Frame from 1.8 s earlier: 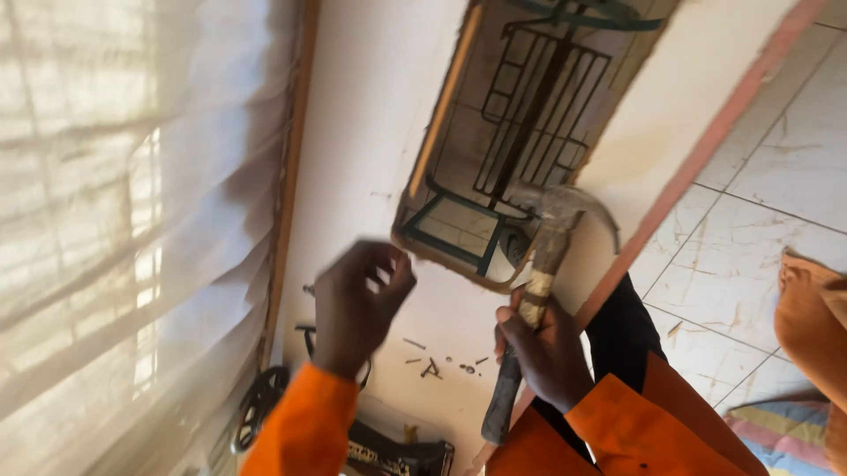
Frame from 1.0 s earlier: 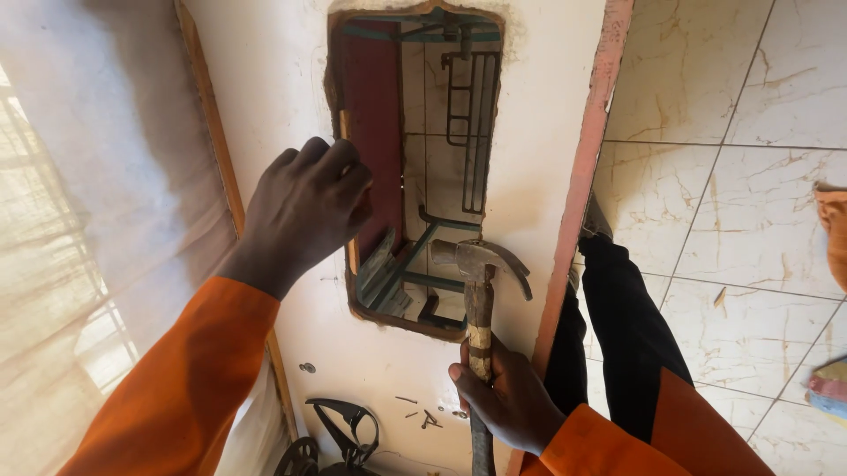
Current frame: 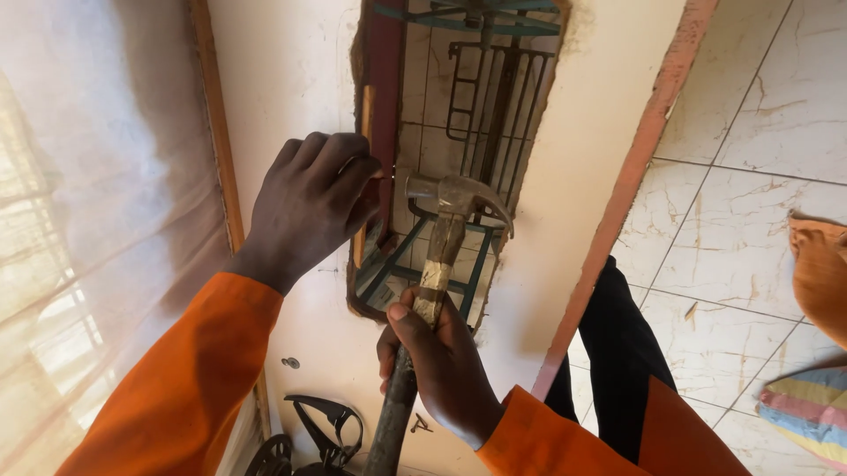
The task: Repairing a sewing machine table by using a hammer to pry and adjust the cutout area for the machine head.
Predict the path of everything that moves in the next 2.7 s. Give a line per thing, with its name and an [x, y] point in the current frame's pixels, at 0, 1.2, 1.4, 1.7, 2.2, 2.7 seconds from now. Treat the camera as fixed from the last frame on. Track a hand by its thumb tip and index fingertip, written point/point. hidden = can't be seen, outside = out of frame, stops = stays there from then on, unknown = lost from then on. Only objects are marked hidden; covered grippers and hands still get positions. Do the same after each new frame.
claw hammer: [435, 278] [425, 391] [378, 421] [341, 420] stops
black sewing machine head: [302, 465] [302, 465] [302, 465] [302, 465] [302, 465] outside
left hand: [374, 181]/[374, 170] [387, 411]/[391, 403] outside outside outside outside
right hand: [393, 310]/[395, 322] [420, 457]/[442, 442] [373, 475]/[391, 451] outside/[350, 452] outside outside

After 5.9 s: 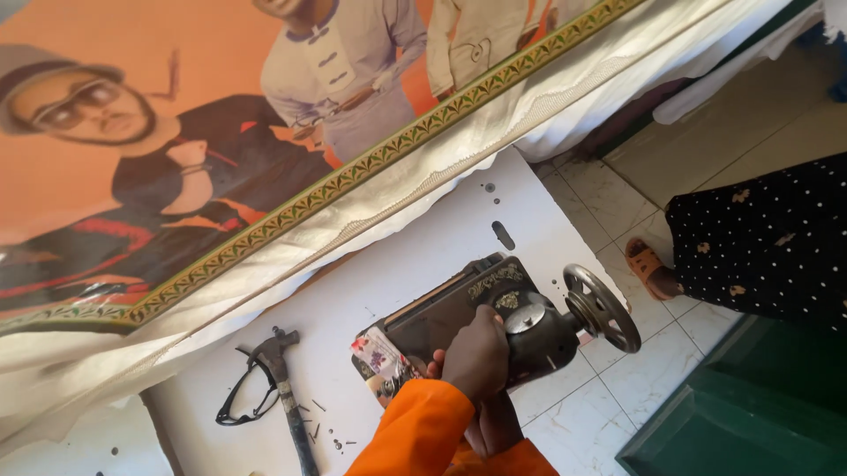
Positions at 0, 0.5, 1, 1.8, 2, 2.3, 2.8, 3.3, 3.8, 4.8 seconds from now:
black sewing machine head: [496, 337] [476, 317] [471, 318] [470, 323] [465, 327] [465, 327] [465, 327] [465, 327] [459, 324] [457, 325]
floral fabric strip: [379, 360] [379, 360] [379, 360] [432, 410] [427, 403] [392, 390] [398, 377] [402, 386] stops
left hand: [489, 337]/[497, 336] [479, 287]/[481, 302] [472, 285]/[477, 300] [388, 332]/[399, 338] [352, 387]/[365, 390] [324, 453]/[337, 456] [358, 403]/[366, 404] [363, 388]/[376, 390] [363, 367]/[377, 364] [383, 396]/[386, 386]

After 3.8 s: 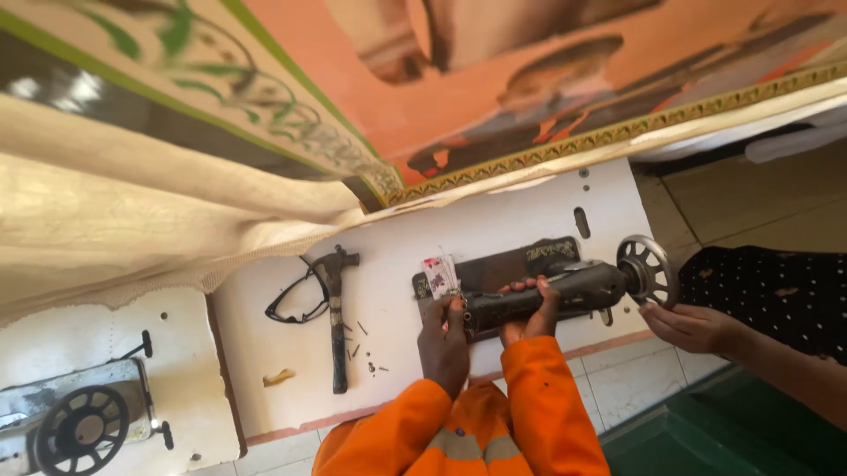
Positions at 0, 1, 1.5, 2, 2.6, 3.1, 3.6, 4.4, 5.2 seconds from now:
black sewing machine head: [536, 294] [528, 294] [528, 293] [528, 293] [528, 293] [530, 293] [523, 294] [522, 293] [509, 353]
left hand: [454, 306]/[461, 307] [486, 338]/[487, 329] [380, 381]/[385, 375] [343, 427]/[346, 431] [340, 437]/[346, 437] [344, 431]/[348, 431] [395, 353]/[396, 359] [396, 319]/[404, 323] [445, 351]/[451, 361]
right hand: [538, 284]/[538, 286] [536, 318]/[525, 318] [542, 459]/[543, 463] [498, 458]/[503, 464] [513, 393]/[508, 397] [527, 299]/[518, 310] [541, 303]/[526, 305] [549, 282]/[547, 280] [508, 359]/[515, 345]

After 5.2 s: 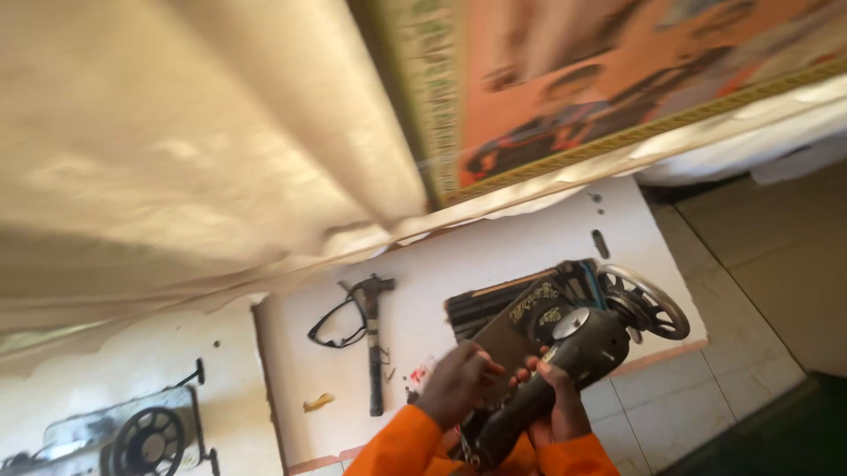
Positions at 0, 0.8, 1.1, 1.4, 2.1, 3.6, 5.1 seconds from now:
claw hammer: [373, 335] [373, 335] [373, 335] [373, 335] [373, 335] [373, 335] [381, 317]
black sewing machine head: [543, 364] [361, 395] [318, 402] [303, 391] [277, 362] [262, 358] [266, 349]
left hand: [483, 356]/[489, 365] [330, 440]/[330, 454] [261, 447]/[263, 457] [234, 438]/[228, 453] [168, 436]/[188, 428] [195, 441]/[203, 433] outside
right hand: [543, 362]/[548, 351] [278, 467]/[296, 435] [225, 466]/[245, 434] [207, 450]/[236, 424] [123, 440]/[227, 383] [201, 420]/[210, 412] [370, 332]/[387, 326]

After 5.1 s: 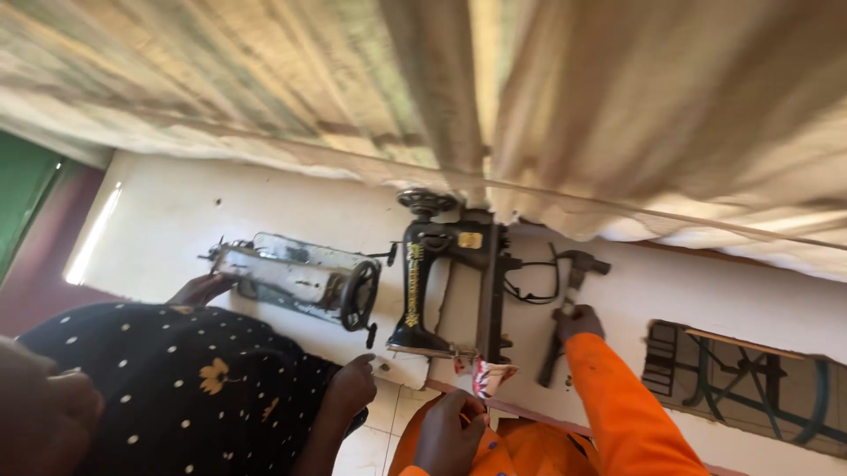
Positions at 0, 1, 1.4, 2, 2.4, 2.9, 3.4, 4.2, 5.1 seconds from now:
claw hammer: [568, 304] [659, 434] [657, 436] [664, 446] [658, 453] [659, 461] [683, 463] [700, 437] [713, 426]
left hand: [485, 416]/[481, 417] [460, 425]/[456, 424] [439, 382]/[445, 384] [386, 279]/[394, 274] [394, 255]/[397, 252] [391, 250]/[395, 249] [591, 351]/[578, 343] [766, 380]/[758, 383] [743, 368]/[744, 371]
right hand: [556, 313]/[569, 315] [648, 421]/[648, 441] [646, 425]/[644, 443] [651, 438]/[646, 455] [648, 440]/[639, 456] [639, 447]/[624, 449] [649, 442]/[638, 458] [682, 423]/[664, 426] [699, 412]/[687, 406]

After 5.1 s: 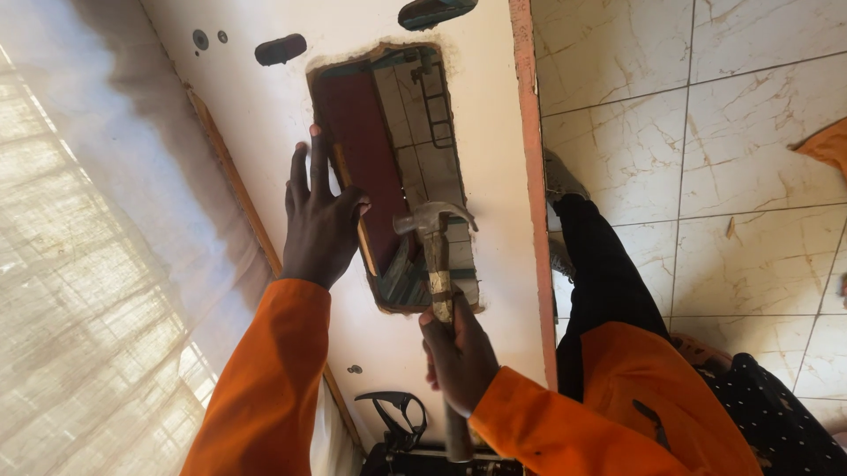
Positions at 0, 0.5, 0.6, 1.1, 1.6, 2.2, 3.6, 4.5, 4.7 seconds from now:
claw hammer: [441, 291] [422, 281] [421, 280] [421, 281] [410, 282] [401, 283] [417, 290] stops
left hand: [361, 206]/[364, 209] [357, 212]/[361, 214] [358, 214]/[362, 214] [360, 218]/[361, 215] [360, 214]/[360, 213] [361, 214]/[361, 215] [362, 219]/[339, 195] [361, 220]/[362, 218] [367, 221]/[362, 217]
right hand: [428, 319]/[427, 329] [402, 298]/[406, 315] [403, 299]/[406, 316] [404, 301]/[403, 314] [394, 304]/[391, 316] [380, 306]/[378, 312] [393, 311]/[389, 322] [401, 308]/[404, 317] [406, 315]/[407, 321]

